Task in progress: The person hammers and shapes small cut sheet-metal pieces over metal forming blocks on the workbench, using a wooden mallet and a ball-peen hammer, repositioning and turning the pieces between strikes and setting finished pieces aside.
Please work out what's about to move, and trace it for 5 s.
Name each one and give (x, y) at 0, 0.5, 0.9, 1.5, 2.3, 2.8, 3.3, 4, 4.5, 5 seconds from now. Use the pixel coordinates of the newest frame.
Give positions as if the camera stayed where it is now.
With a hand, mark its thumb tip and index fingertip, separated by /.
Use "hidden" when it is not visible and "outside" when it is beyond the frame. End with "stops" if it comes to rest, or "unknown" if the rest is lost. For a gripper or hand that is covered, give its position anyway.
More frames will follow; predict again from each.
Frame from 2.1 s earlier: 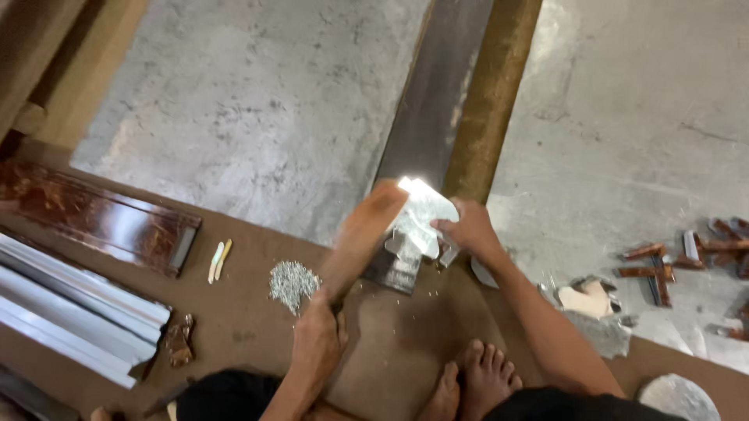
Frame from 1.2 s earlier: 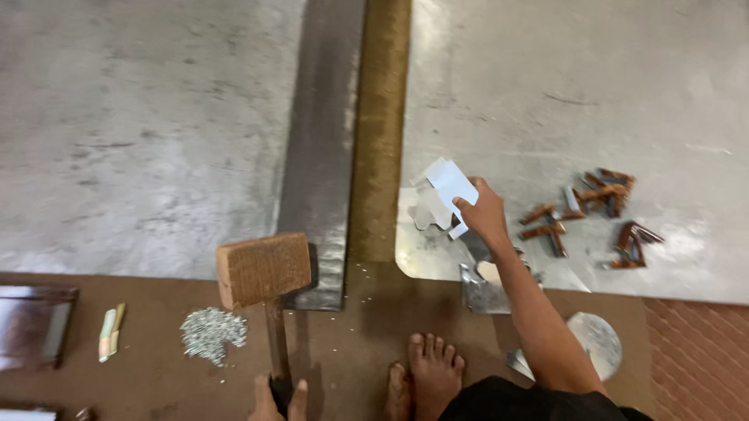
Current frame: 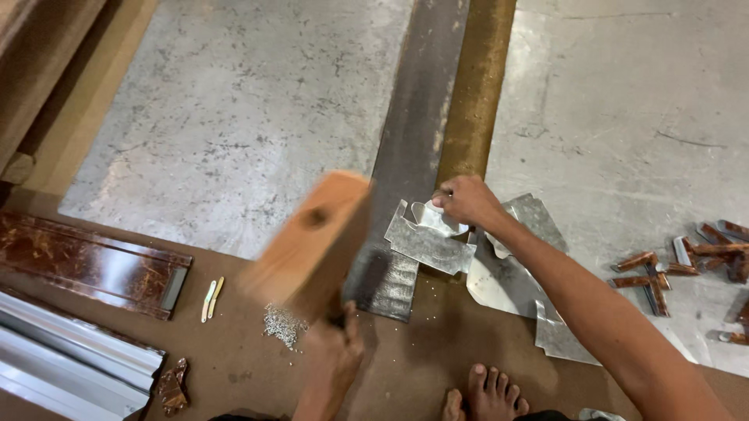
wooden mallet: (310, 248) (340, 153) (376, 197) (374, 202) (247, 258) (343, 207) (333, 204) (389, 182) (391, 193) (398, 199)
cut sheet-metal piece with lobed tab: (429, 237) (424, 228) (394, 233) (388, 236) (413, 194) (423, 166) (427, 193) (440, 189) stops
left hand: (350, 309)/(338, 306) (343, 267)/(330, 254) (343, 286)/(330, 273) (339, 307)/(331, 286) (309, 205)/(297, 201) (349, 265)/(331, 263) (348, 255)/(345, 249) (361, 283)/(350, 266) (361, 290)/(352, 274) (360, 304)/(354, 287)
right hand: (433, 197)/(440, 193) (431, 198)/(436, 194) (416, 203)/(431, 212) (413, 218)/(416, 221) (435, 208)/(436, 204) (432, 174)/(438, 165) (441, 182)/(444, 176) (449, 180)/(449, 166) (449, 182)/(454, 173) (448, 180)/(465, 171)

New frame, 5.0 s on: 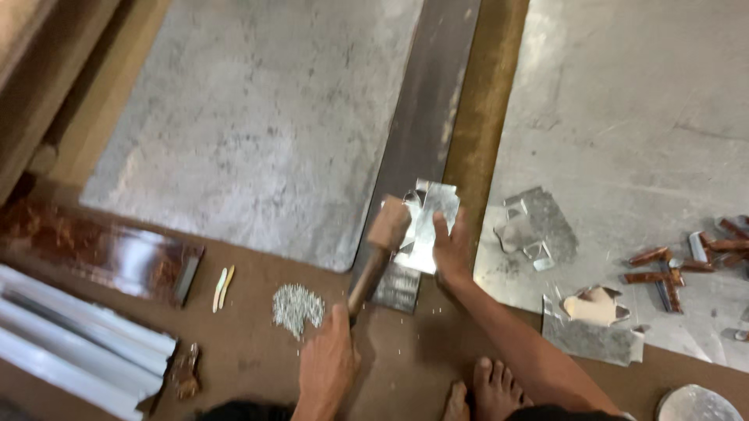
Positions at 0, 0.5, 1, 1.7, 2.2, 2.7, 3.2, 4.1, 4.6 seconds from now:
wooden mallet: (386, 232) (396, 255) (361, 241) (386, 225) (247, 298) (315, 278) (372, 236) (307, 316) (346, 240)
cut sheet-metal piece with lobed tab: (427, 225) (424, 214) (439, 216) (437, 217) (425, 249) (420, 244) (422, 242) (429, 247) (427, 246)
left hand: (347, 347)/(341, 328) (356, 336)/(348, 318) (337, 340)/(314, 311) (349, 320)/(342, 312) (325, 301)/(295, 287) (346, 330)/(335, 312) (340, 338)/(329, 313) (346, 328)/(337, 319) (347, 352)/(328, 344)
right hand: (437, 212)/(455, 199) (438, 215)/(457, 207) (457, 210)/(458, 202) (449, 230)/(465, 191) (445, 249)/(450, 203) (442, 241)/(444, 219) (438, 240)/(440, 227) (447, 247)/(458, 231) (453, 251)/(458, 241)

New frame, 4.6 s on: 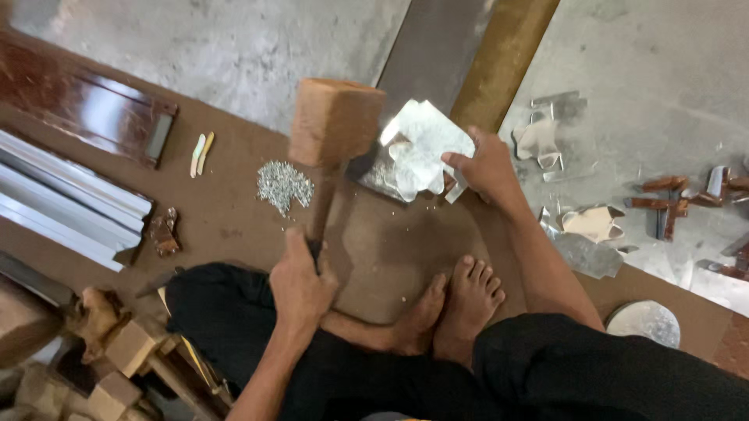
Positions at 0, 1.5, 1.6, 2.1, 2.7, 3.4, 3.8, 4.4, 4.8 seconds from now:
wooden mallet: (335, 131) (328, 265) (328, 265) (328, 265) (328, 265) (332, 271) (175, 222) (397, 66) (358, 70)
cut sheet-metal piece with lobed tab: (424, 149) (481, 199) stops
cut sheet-metal piece with lobed tab: (586, 240) (586, 240) (586, 240) (568, 250) (550, 249) (434, 145) (426, 143) (432, 141) (425, 141)
left hand: (326, 245)/(307, 234) (399, 310)/(398, 306) (401, 318)/(398, 314) (389, 309)/(392, 307) (407, 315)/(404, 311) (348, 310)/(327, 290) (323, 147)/(322, 152) (362, 175)/(346, 163) (343, 148)/(328, 140)
right hand: (449, 158)/(456, 149) (548, 225)/(567, 209) (581, 232)/(602, 216) (569, 242)/(604, 210) (564, 245)/(583, 244) (459, 107)/(457, 105) (436, 105)/(450, 100) (436, 116)/(452, 108) (432, 113)/(442, 103)

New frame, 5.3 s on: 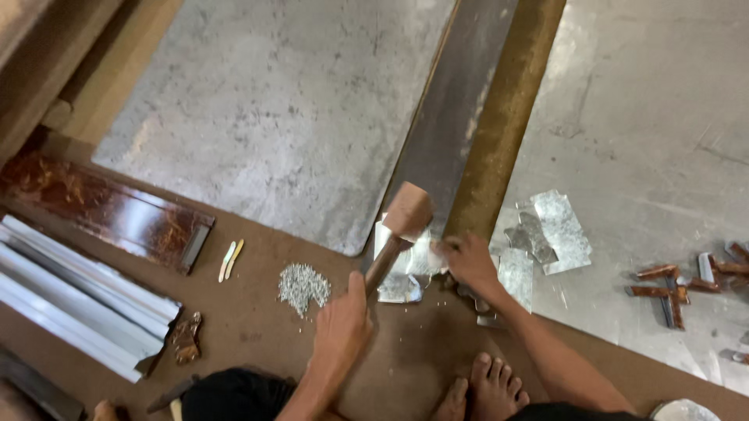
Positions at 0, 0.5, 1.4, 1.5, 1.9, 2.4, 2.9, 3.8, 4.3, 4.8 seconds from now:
wooden mallet: (404, 218) (368, 271) (368, 203) (380, 203) (395, 208) (397, 219) (393, 224) (414, 225) (317, 320) (387, 195)
cut sheet-metal piece with lobed tab: (407, 260) (415, 258) (470, 184) (463, 184) (439, 216) (444, 222) (442, 227) (445, 228) (457, 221) (454, 224)
left hand: (368, 306)/(362, 292) (360, 314)/(365, 295) (370, 289)/(355, 274) (367, 298)/(349, 284) (372, 298)/(356, 291) (367, 300)/(348, 300) (365, 306)/(348, 305) (379, 323)/(363, 312) (369, 325)/(360, 309) (372, 299)/(353, 287)
right hand: (428, 241)/(437, 246) (431, 252)/(439, 269) (480, 177)/(487, 169) (464, 178)/(483, 161) (446, 210)/(455, 191) (447, 213)/(455, 193) (449, 219)/(458, 202) (447, 223)/(466, 205) (462, 232)/(472, 211) (463, 241)/(483, 200)

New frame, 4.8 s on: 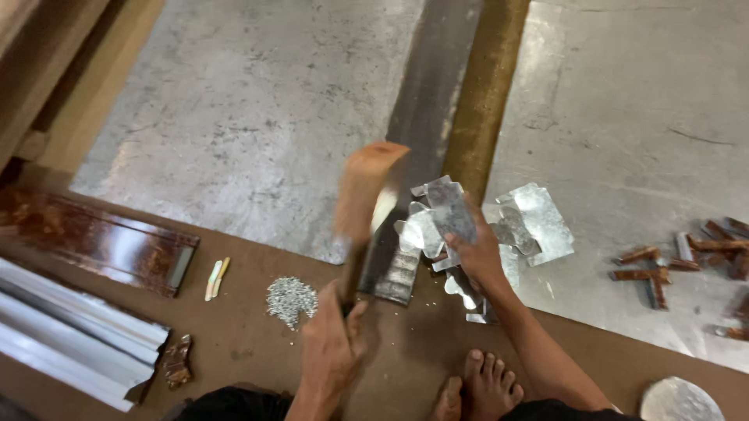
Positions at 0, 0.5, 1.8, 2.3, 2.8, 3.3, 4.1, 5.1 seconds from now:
wooden mallet: (369, 196) (372, 223) (369, 270) (371, 252) (366, 218) (393, 269) (349, 364) (349, 364)
cut sheet-metal piece with lobed tab: (437, 220) (431, 222) (425, 249) (420, 250) (418, 248) (421, 251) (459, 346) (589, 322)
left hand: (361, 300)/(342, 290) (356, 326)/(336, 315) (355, 346)/(340, 333) (351, 346)/(334, 336) (340, 317)/(323, 309) (354, 375)/(340, 351) (410, 343)/(417, 339) (454, 327)/(445, 307)
right hand: (448, 236)/(465, 195) (438, 239)/(455, 192) (431, 246)/(432, 239) (437, 258)/(438, 249) (438, 256)/(442, 237) (441, 261)/(444, 252) (478, 365)/(480, 357) (591, 320)/(624, 298)

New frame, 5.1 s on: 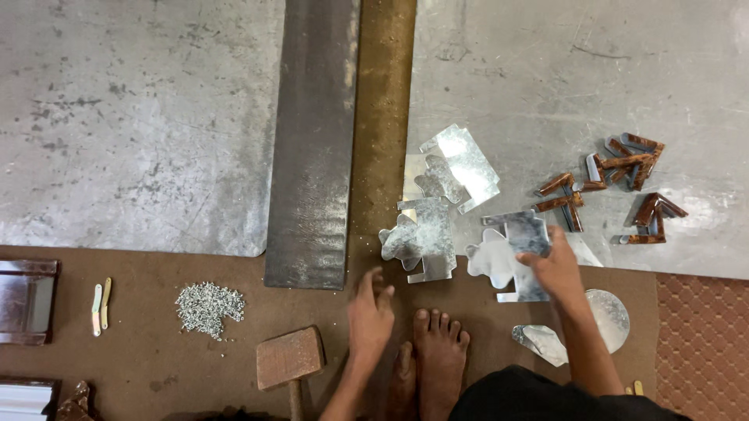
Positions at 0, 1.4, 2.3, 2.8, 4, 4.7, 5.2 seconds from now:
cut sheet-metal piece with lobed tab: (458, 170) (440, 162) (471, 170) (471, 170) (471, 170) (471, 170) (473, 151)
cut sheet-metal piece with lobed tab: (420, 239) (411, 253) (400, 247) (333, 277) (296, 408) (356, 320) (325, 302)
left hand: (389, 289)/(378, 270) (385, 274)/(373, 253) (388, 267)/(375, 252) (332, 254)/(322, 239) (321, 289)/(290, 262) (339, 292)/(301, 285) (312, 288)/(295, 275)
right hand: (513, 252)/(538, 225) (412, 198)/(457, 143) (401, 281)/(424, 217) (370, 224)/(372, 207) (399, 236)/(383, 238) (424, 228)/(413, 210) (487, 151)/(509, 129)

